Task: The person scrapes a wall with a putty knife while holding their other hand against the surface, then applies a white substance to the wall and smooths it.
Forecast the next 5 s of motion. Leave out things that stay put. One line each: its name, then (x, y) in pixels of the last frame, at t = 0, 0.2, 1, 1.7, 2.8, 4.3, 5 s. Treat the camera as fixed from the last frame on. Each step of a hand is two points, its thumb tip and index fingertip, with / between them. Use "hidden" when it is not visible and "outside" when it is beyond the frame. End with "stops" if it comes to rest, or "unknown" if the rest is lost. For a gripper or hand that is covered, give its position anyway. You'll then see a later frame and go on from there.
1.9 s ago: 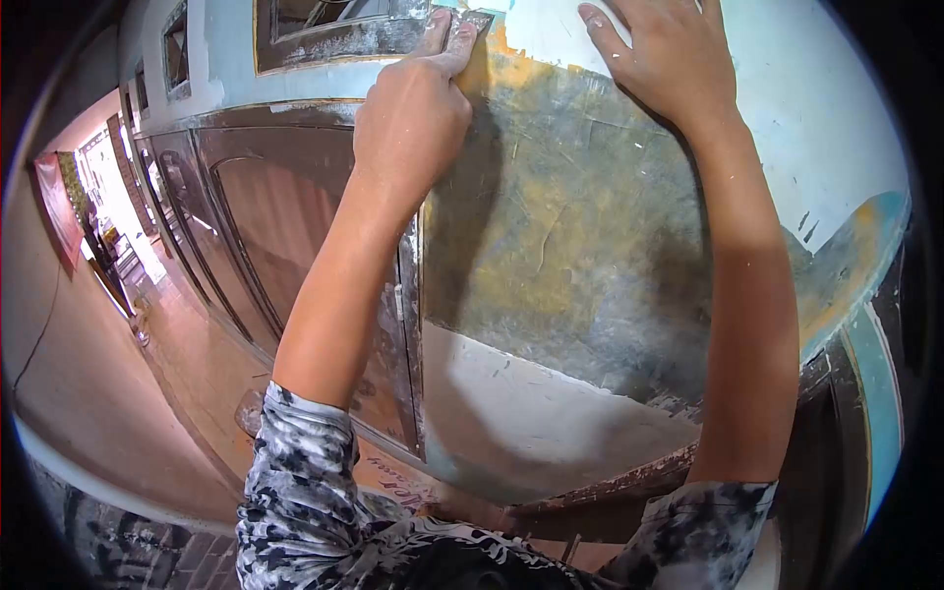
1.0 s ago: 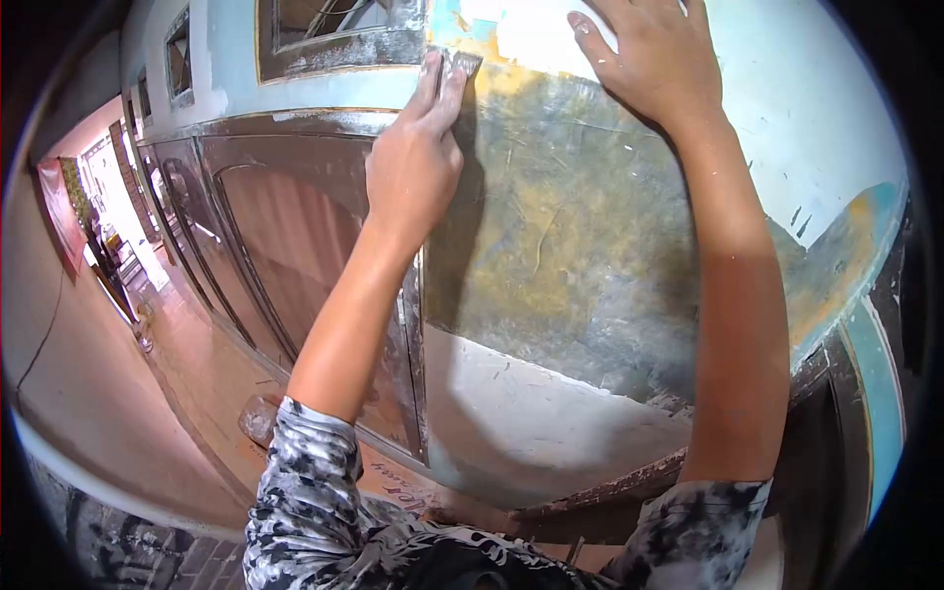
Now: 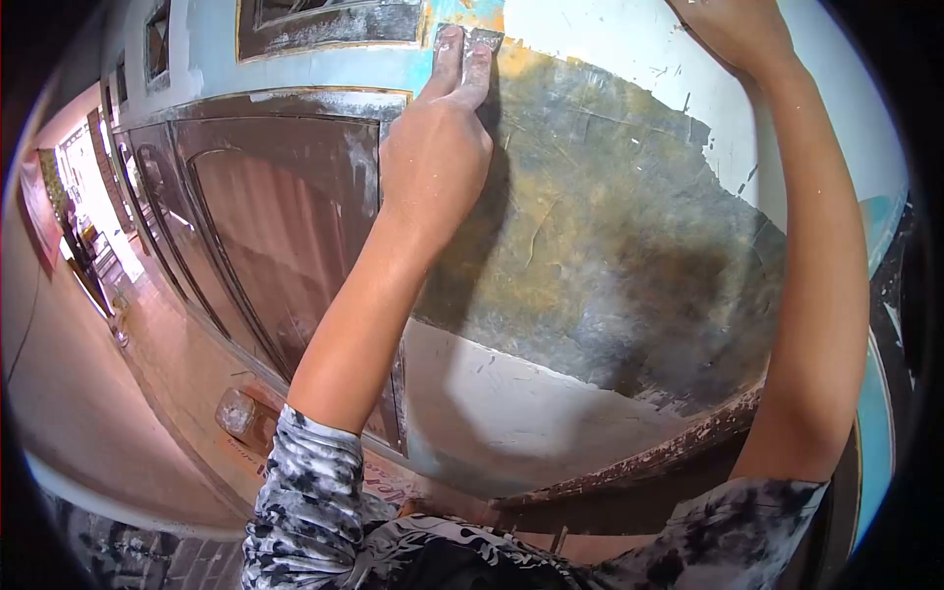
putty knife with yellow handle: (463, 62) (465, 48) (465, 44) (466, 57) (471, 56) (478, 38) (474, 70)
left hand: (456, 101)/(483, 52) (458, 85)/(485, 39) (468, 65)/(486, 13) (463, 95)/(487, 40) (459, 96)/(490, 52) (470, 81)/(495, 36) (457, 110)/(494, 63)

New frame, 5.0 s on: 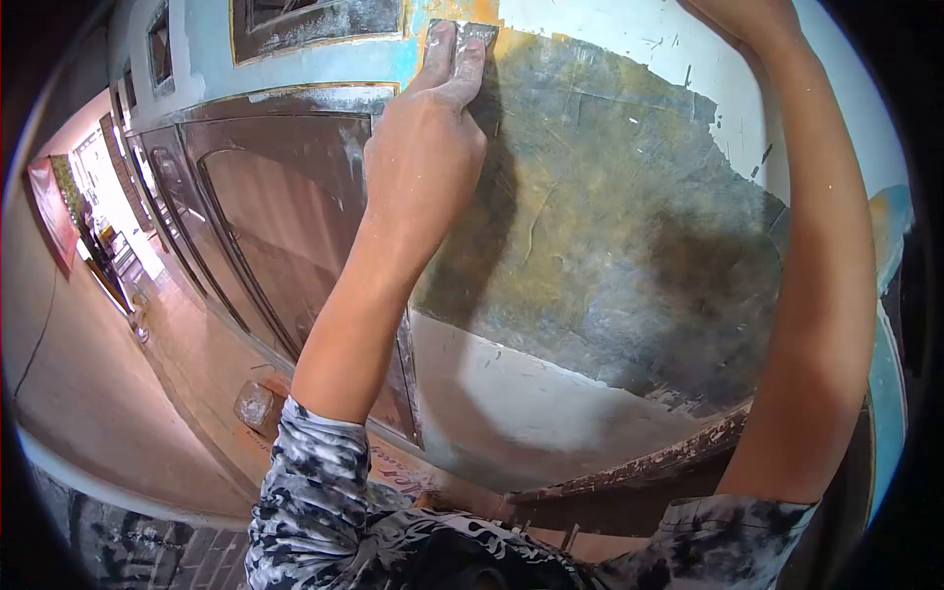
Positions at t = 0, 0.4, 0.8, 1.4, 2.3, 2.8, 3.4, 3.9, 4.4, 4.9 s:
putty knife with yellow handle: (456, 56) (461, 14) (460, 61) (464, 22) (472, 16) (473, 66) (480, 48) (480, 28) (485, 35) (486, 77)
left hand: (441, 99)/(477, 47) (454, 69)/(475, 37) (449, 99)/(479, 52) (457, 78)/(480, 32) (467, 65)/(491, 22) (464, 104)/(493, 56) (472, 99)/(497, 42) (478, 87)/(498, 49) (480, 90)/(506, 33) (481, 121)/(508, 69)

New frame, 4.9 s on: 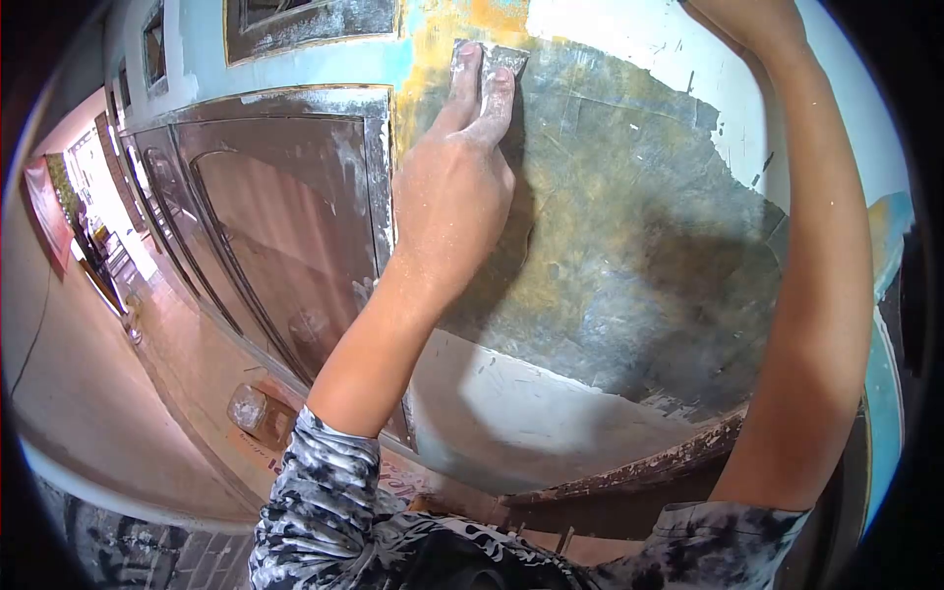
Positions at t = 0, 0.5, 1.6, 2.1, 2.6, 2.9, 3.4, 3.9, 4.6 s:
putty knife with yellow handle: (484, 80) (497, 28) (510, 65) (509, 107) (580, 149) (619, 126) (717, 107) (632, 42) outside
left hand: (478, 126)/(507, 72) (494, 91)/(513, 33) (501, 113)/(531, 60) (503, 166)/(534, 105) (590, 186)/(596, 115) (598, 37)/outside (472, 31)/outside (407, 41)/outside (409, 31)/outside

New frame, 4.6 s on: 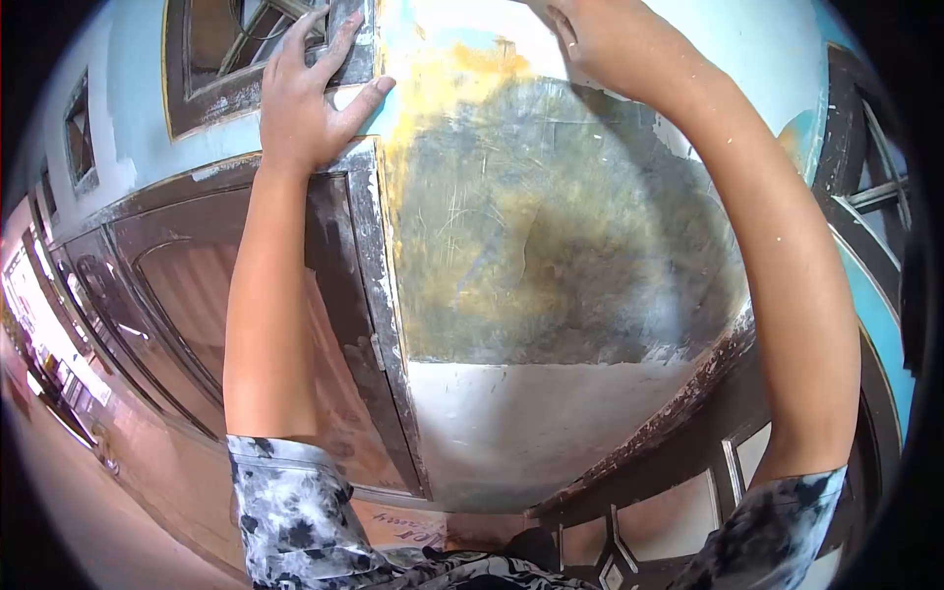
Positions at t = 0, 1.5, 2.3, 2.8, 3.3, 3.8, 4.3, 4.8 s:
putty knife with yellow handle: (552, 18) (589, 1) (632, 88) (616, 45) (632, 47) (626, 33) (611, 15) (598, 12)
left hand: (389, 80)/(370, 15) (464, 72)/outside (453, 67)/outside (452, 67)/outside (454, 68)/outside (452, 69)/outside (447, 68)/(427, 2) (442, 66)/(426, 5)
right hand: (568, 24)/outside (613, 4)/outside (658, 135)/(626, 72) (658, 91)/(620, 27) (642, 55)/(619, 28) (625, 28)/(608, 5) (610, 17)/(612, 7) (592, 7)/outside

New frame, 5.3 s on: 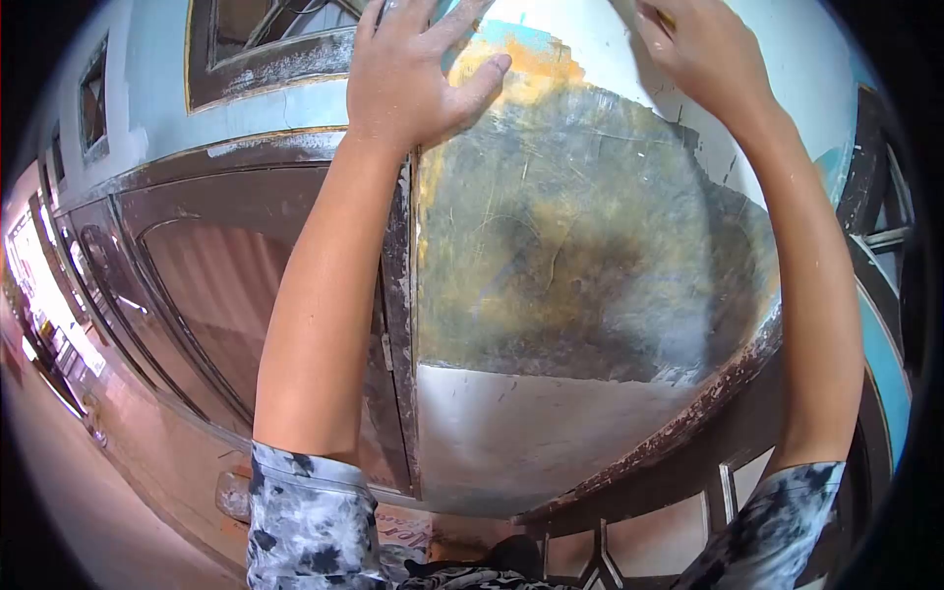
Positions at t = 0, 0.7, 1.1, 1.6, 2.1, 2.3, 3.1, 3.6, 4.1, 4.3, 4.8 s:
putty knife with yellow handle: (649, 15) (653, 40) (698, 83) (732, 140) (778, 144) (773, 150) (753, 117) (746, 136) (760, 121) (765, 115) (779, 100)
left hand: (495, 60)/outside (494, 60)/outside (491, 55)/outside (501, 49)/outside (497, 50)/outside (496, 49)/outside (502, 50)/outside (633, 93)/(637, 28) (634, 92)/(639, 31) (631, 90)/(638, 31) (638, 86)/(652, 34)
right hand: (637, 4)/outside (655, 36)/(647, 25) (718, 116)/(696, 79) (756, 181)/(743, 133) (787, 146)/(786, 113) (780, 149)/(778, 116) (748, 135)/(748, 103) (747, 144)/(749, 114) (758, 122)/(758, 105) (777, 100)/(774, 88) (774, 103)/(776, 80)

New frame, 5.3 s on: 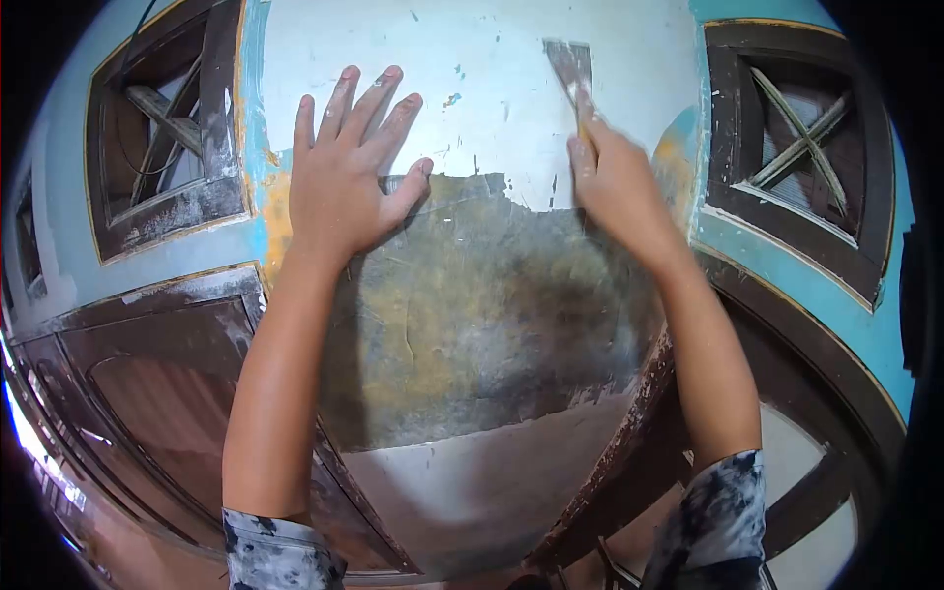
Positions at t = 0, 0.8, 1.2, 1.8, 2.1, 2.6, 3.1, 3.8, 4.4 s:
putty knife with yellow handle: (580, 100) (590, 108) (606, 158) (650, 144) (642, 151) (637, 159) (632, 167) (645, 135) (647, 133)
right hand: (578, 130)/(583, 89) (576, 144)/(593, 107) (601, 180)/(613, 143) (621, 171)/(641, 145) (625, 176)/(646, 144) (619, 179)/(635, 144) (626, 163)/(636, 151) (643, 130)/(649, 125) (631, 141)/(634, 137)

